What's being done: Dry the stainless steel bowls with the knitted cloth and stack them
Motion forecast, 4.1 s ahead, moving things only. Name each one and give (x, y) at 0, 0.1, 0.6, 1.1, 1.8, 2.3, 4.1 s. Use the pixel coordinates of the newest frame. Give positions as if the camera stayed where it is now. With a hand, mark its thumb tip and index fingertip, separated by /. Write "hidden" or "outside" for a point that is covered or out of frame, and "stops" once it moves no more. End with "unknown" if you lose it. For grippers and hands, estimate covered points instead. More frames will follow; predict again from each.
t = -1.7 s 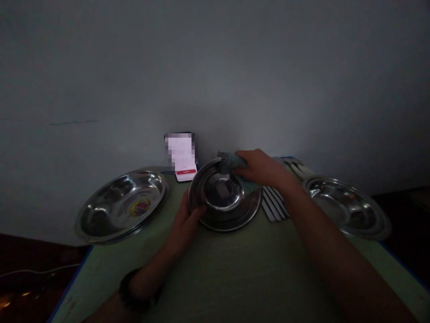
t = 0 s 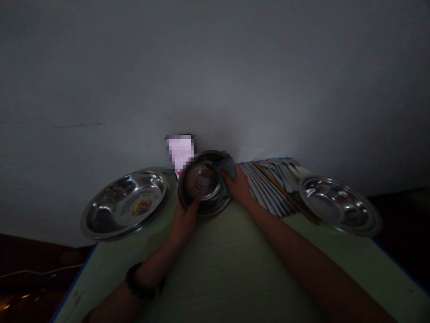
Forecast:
deep stainless steel bowl: (205, 184) (205, 184) (206, 189) (227, 189) (214, 148) (222, 140) (221, 161)
gray-green knitted cloth: (226, 169) (226, 167) (229, 172) (229, 160) (255, 138) (251, 143) (259, 154)
left hand: (198, 196)/(193, 183) (198, 195)/(192, 181) (196, 191)/(186, 175) (217, 175)/(215, 178) (196, 148)/(195, 165) (210, 160)/(207, 159) unknown
right hand: (222, 171)/(225, 168) (222, 171)/(226, 168) (225, 176)/(227, 174) (239, 165)/(227, 158) (248, 136)/(245, 136) (239, 148)/(238, 143) (247, 157)/(244, 157)

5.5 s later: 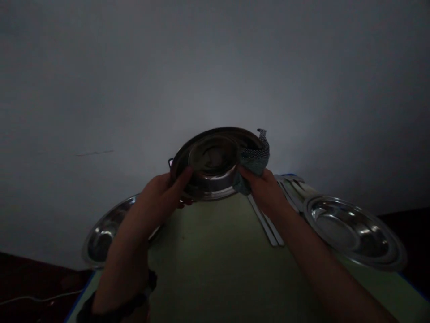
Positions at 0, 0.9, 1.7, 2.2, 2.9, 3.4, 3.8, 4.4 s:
deep stainless steel bowl: (217, 164) (223, 201) (222, 156) (194, 169) (187, 198) (199, 231) (214, 180) (210, 158)
gray-green knitted cloth: (253, 162) (249, 162) (264, 154) (219, 173) (266, 157) (208, 187) (259, 159) (230, 177)
left hand: (198, 171)/(195, 190) (201, 185)/(200, 199) (198, 168)/(206, 186) (172, 162)/(181, 153) (180, 165)/(182, 183) (206, 167)/(213, 191) unknown
right hand: (238, 167)/(235, 169) (239, 173)/(245, 170) (253, 159)/(251, 154) (240, 185)/(221, 158) (278, 138)/(250, 130) (208, 197)/(200, 158) (265, 154)/(242, 152) (219, 196)/(243, 155)

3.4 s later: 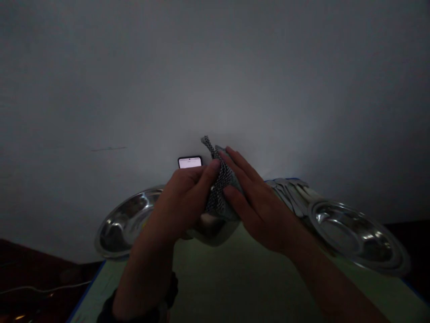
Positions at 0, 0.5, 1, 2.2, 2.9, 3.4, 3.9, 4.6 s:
deep stainless steel bowl: (214, 223) (224, 178) (223, 156) (243, 181) (232, 171) (229, 173) (239, 213) (233, 229)
gray-green knitted cloth: (222, 182) (269, 159) (242, 174) (280, 152) (261, 156) (253, 163) (243, 177) (246, 184)
right hand: (223, 192)/(215, 155) (276, 154)/(252, 152) (230, 192)/(256, 154) (283, 149)/(272, 161) (263, 172)/(255, 147) (251, 179)/(247, 149) (239, 191)/(229, 162) (247, 185)/(245, 193)

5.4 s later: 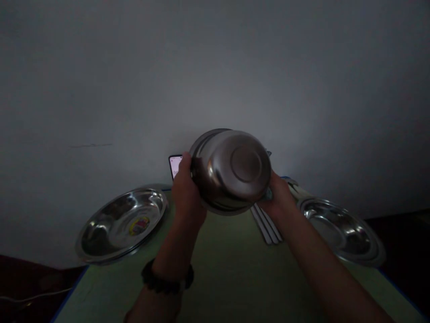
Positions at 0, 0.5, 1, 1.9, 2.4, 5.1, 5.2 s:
deep stainless steel bowl: (230, 171) (228, 227) (223, 169) (224, 193) (224, 164) hidden (213, 170)
gray-green knitted cloth: (269, 191) (245, 180) (264, 167) (256, 154) (266, 171) (285, 146) (291, 146)
left hand: (186, 152)/(196, 161) (231, 179)/(222, 207) (179, 147)/(195, 155) (194, 151)/(200, 169) unknown
right hand: (265, 156)/(252, 158) (242, 178)/(232, 182) (264, 157)/(249, 159) (259, 157)/(245, 161) (267, 156)/(252, 158) (294, 156)/(284, 136) (292, 159)/(287, 134)

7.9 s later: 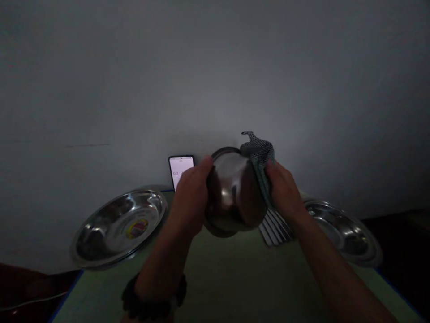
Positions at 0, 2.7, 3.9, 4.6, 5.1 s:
deep stainless steel bowl: (234, 192) (223, 161) (256, 219) (259, 238) (259, 245)
gray-green knitted cloth: (261, 161) (245, 164) (239, 274) stops
nested small stainless steel bowls: (343, 231) (343, 231) (320, 219) (265, 228) (261, 236)
left hand: (209, 153)/(218, 171) (214, 162)/(232, 184) (266, 257)/(272, 257) (220, 231)/(223, 229) (227, 226)/(225, 239)
right hand: (265, 160)/(251, 164) (233, 183)/(238, 152) (334, 214)/(337, 221) (277, 210)/(276, 216) (274, 219)/(267, 210)

